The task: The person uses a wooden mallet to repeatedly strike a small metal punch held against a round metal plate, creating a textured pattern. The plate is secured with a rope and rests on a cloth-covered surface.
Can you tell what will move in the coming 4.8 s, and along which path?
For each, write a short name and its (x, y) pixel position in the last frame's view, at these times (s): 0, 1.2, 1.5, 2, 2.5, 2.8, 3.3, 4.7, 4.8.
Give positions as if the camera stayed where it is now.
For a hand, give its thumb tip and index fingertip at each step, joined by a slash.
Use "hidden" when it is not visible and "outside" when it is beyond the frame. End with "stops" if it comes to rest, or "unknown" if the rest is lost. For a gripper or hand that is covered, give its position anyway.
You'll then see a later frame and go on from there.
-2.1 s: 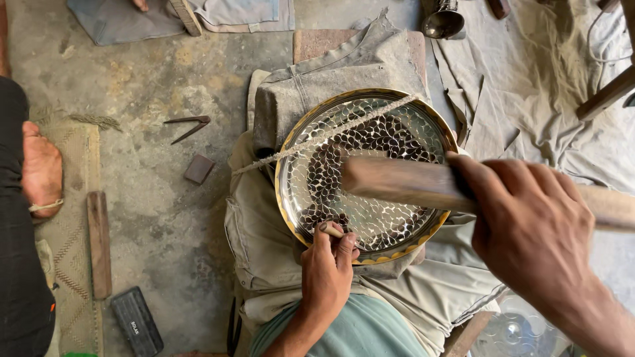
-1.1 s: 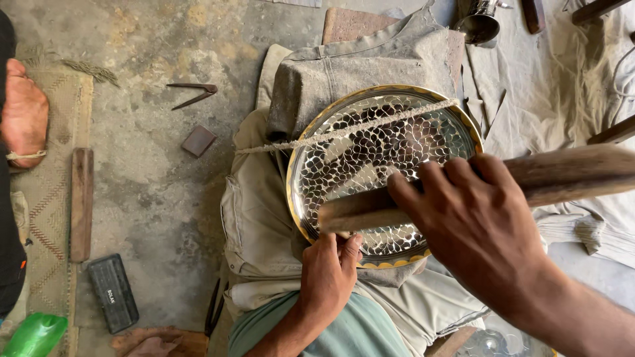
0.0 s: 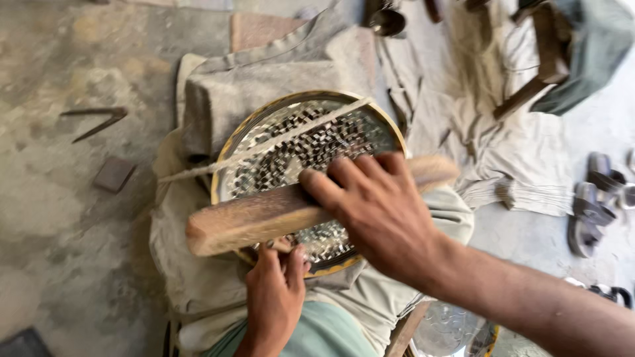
long wooden mallet stick: (322, 201) (359, 199) (406, 198) (379, 204) (416, 199) (422, 200) (458, 199) (437, 190) (411, 185)
small metal punch: (284, 246) (283, 245) (286, 247) (287, 246) (291, 253) (278, 231) (314, 221) (312, 223) (311, 218)
left hand: (301, 249)/(293, 253) (303, 247)/(295, 252) (302, 247)/(297, 256) (304, 248)/(297, 256) (300, 252)/(295, 244) (298, 241)/(285, 234) (325, 228)/(317, 218) stops
right hand: (342, 202)/(313, 182) (365, 199)/(331, 175) (359, 205)/(335, 179) (374, 204)/(343, 182) (380, 210)/(358, 185) (414, 204)/(402, 169) (440, 208)/(426, 171) (428, 199)/(412, 169) (411, 202)/(409, 165)

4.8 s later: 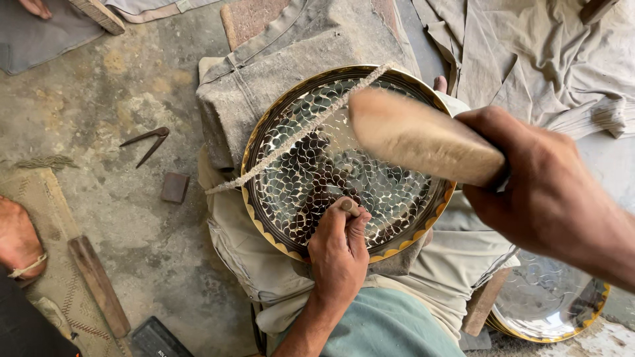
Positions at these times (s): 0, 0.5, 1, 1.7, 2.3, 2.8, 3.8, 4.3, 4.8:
long wooden mallet stick: (461, 154) (462, 162) (499, 161) (493, 164) (459, 158) (504, 179) (480, 181) (556, 185) (479, 214)
small metal punch: (351, 207) (351, 208) hidden hidden (352, 205) (340, 215) (293, 227) (266, 233) outside
left hand: (365, 213)/(356, 209) (364, 212)/(358, 206) (363, 212)/(356, 200) (365, 214)/(358, 203) (363, 212)/(357, 202) (357, 218)/(351, 210) (364, 220)/(355, 216) (294, 236)/(288, 233) outside
right hand: (465, 174)/(455, 130) (480, 174)/(458, 146) (477, 169)/(463, 148) (476, 172)/(462, 151) (459, 178)/(452, 148) (489, 186)/(480, 158) (470, 200)/(460, 161) (519, 201)/(538, 173) (456, 217)/(483, 201)

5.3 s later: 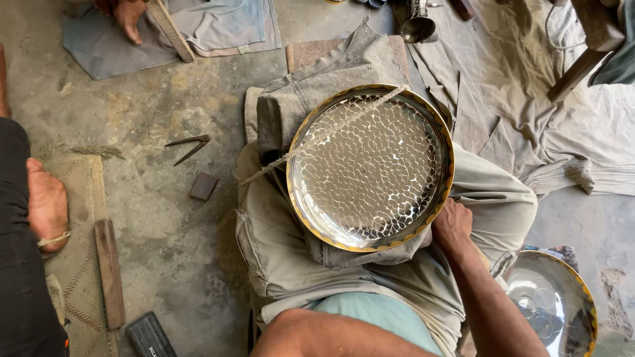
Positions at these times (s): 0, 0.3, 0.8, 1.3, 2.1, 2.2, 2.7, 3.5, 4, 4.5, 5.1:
long wooden mallet stick: (464, 236) (466, 242) (467, 227) (484, 180) (496, 153) (488, 146) (500, 149) (492, 169) (497, 186) (497, 205) (499, 233)
small metal punch: (482, 267) (475, 244) (326, 177) (358, 192) (368, 177) (367, 177) (374, 179) (385, 184) (391, 191) (399, 195) (413, 201)
right hand: (432, 203)/(435, 206) (428, 206)/(433, 210) (443, 223)/(458, 214) (489, 201)/(491, 159) (496, 167)/(500, 127) (486, 163)/(490, 117) (488, 155)/(480, 122) (492, 182)/(489, 149) (492, 192)/(499, 166) (492, 214)/(495, 184) (473, 242)/(491, 223)

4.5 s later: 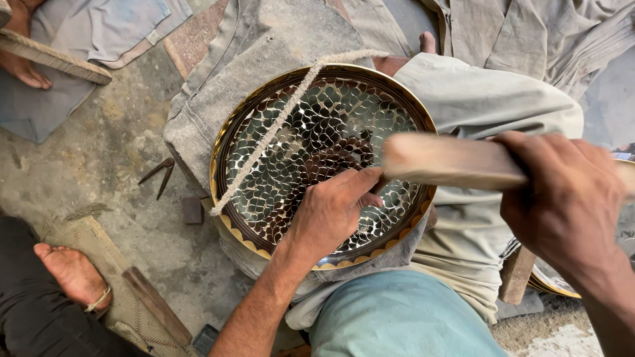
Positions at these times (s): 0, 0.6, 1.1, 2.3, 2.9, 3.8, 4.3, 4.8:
long wooden mallet stick: (516, 167) (527, 195) (505, 224) (518, 179) (410, 162) (391, 190) (491, 135) (478, 127)
small metal punch: (381, 182) (400, 189) (407, 199) (294, 225) hidden hidden (292, 208) (326, 200)
left hand: (369, 192)/(384, 174) (370, 192)/(401, 182) (376, 200)/(401, 193) (317, 218)/(310, 219) (330, 220)/(318, 215) (336, 226)/(331, 226) (319, 213)/(294, 197) (348, 199)/(334, 187)
right hand: (512, 179)/(508, 138) (492, 213)/(514, 181) (490, 238)/(514, 213) (483, 190)/(509, 161) (387, 166)/(351, 141) (391, 195)/(349, 166) (488, 164)/(494, 110) (432, 129)/(408, 104)

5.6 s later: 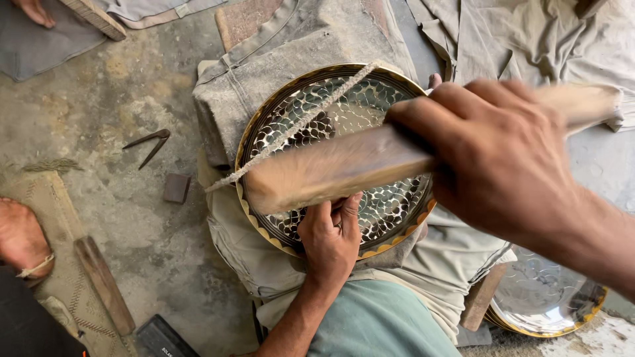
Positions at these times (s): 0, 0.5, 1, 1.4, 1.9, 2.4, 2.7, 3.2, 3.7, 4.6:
long wooden mallet stick: (432, 147) (438, 149) (461, 148) (473, 158) (472, 159) (450, 159) (461, 148) (437, 140) (488, 151) (488, 147)
right hand: (428, 141)/(400, 114) (446, 140)/(422, 121) (455, 156)/(446, 121) (456, 169)/(446, 129) (462, 169)/(452, 122) (460, 167)/(442, 136) (457, 156)/(446, 117) (444, 152)/(435, 106) (446, 158)/(425, 127) (454, 151)/(445, 125)

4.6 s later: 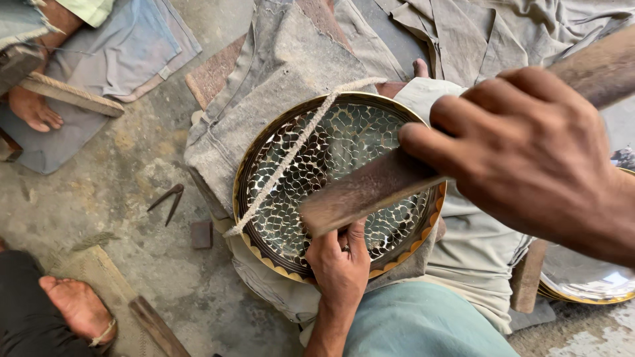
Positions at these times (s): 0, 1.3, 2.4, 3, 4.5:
long wooden mallet stick: (476, 142) (461, 142) (491, 163) (484, 180) (496, 123)
right hand: (444, 152)/(426, 130) (453, 146)/(436, 124) (495, 168)/(463, 132) (490, 194)/(466, 151) (473, 162)/(458, 117)

